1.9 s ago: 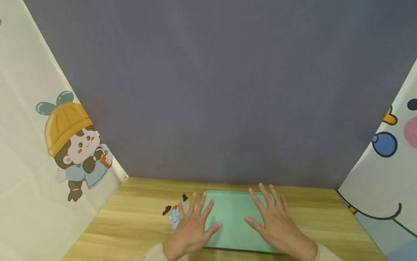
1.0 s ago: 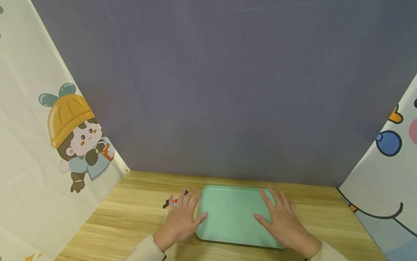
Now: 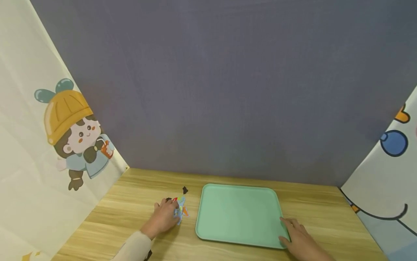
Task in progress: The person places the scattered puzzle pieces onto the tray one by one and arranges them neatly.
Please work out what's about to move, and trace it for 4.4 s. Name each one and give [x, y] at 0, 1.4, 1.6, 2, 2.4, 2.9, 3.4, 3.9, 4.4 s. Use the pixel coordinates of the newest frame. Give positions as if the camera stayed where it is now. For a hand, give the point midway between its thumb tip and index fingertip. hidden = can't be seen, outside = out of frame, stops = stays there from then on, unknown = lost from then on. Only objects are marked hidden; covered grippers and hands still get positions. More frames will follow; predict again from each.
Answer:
blue puzzle piece with pale yellow tip: [182, 203] [204, 199] [207, 197] stops
left hand: [181, 217] [204, 205] [207, 204] [210, 202] [212, 201] [207, 202] [187, 207] [178, 210] [186, 218]
right hand: [283, 232] [287, 238] stops

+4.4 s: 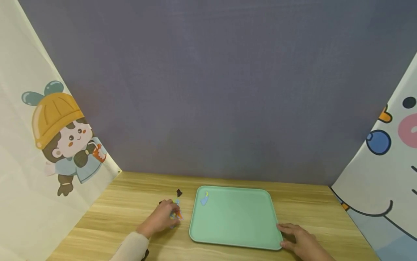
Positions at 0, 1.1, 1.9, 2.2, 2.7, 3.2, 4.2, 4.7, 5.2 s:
orange puzzle piece: [179, 215] [181, 216] [188, 213] [199, 215] [201, 217] stops
left hand: [181, 220] [183, 220] [188, 218] [199, 220] [203, 222] [204, 222] [182, 214] [167, 221] [171, 217]

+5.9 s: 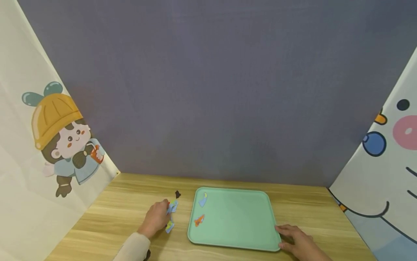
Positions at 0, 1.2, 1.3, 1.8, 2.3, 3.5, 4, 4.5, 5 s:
narrow blue puzzle piece: [168, 211] [202, 199] [204, 198] [214, 201] hidden [213, 201] stops
left hand: [170, 215] [204, 203] [205, 203] [212, 206] [212, 202] [185, 204] [170, 213] [170, 228] [170, 227]

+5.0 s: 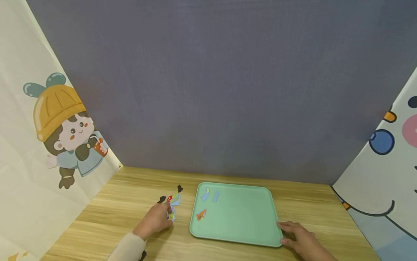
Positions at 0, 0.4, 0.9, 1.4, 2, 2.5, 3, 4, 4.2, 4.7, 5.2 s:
large blue and yellow puzzle piece: [172, 215] [172, 213] [187, 213] [209, 217] [215, 217] stops
red, green and blue puzzle piece: [171, 199] [171, 199] [171, 199] [171, 199] [171, 199] [171, 199] [171, 198] [172, 197] [172, 196] [173, 197] [174, 189]
left hand: [172, 222] [172, 220] [186, 220] [208, 224] [216, 224] [207, 213] [182, 205] [173, 203] [172, 202] [172, 201] [174, 195]

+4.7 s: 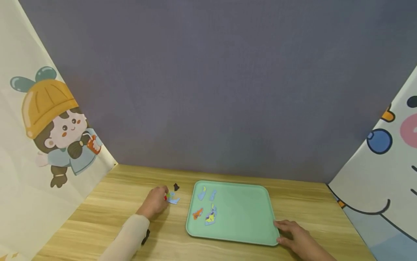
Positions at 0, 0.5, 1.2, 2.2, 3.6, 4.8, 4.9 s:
red, green and blue puzzle piece: [169, 196] [170, 188] [197, 188] [226, 188] stops
left hand: [168, 200] [171, 194] [199, 193] [223, 192] [198, 192] [177, 200] [177, 200]
right hand: [278, 235] [278, 235] [279, 225] stops

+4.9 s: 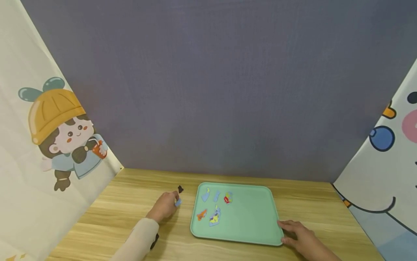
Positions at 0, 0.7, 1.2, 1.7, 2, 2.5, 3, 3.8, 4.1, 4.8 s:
blue triangular puzzle piece: [178, 203] [192, 198] [217, 211] [227, 216] stops
left hand: [178, 206] [193, 204] [217, 216] [226, 221] [228, 222] [228, 216] [200, 206] [165, 204] [162, 202] [167, 199]

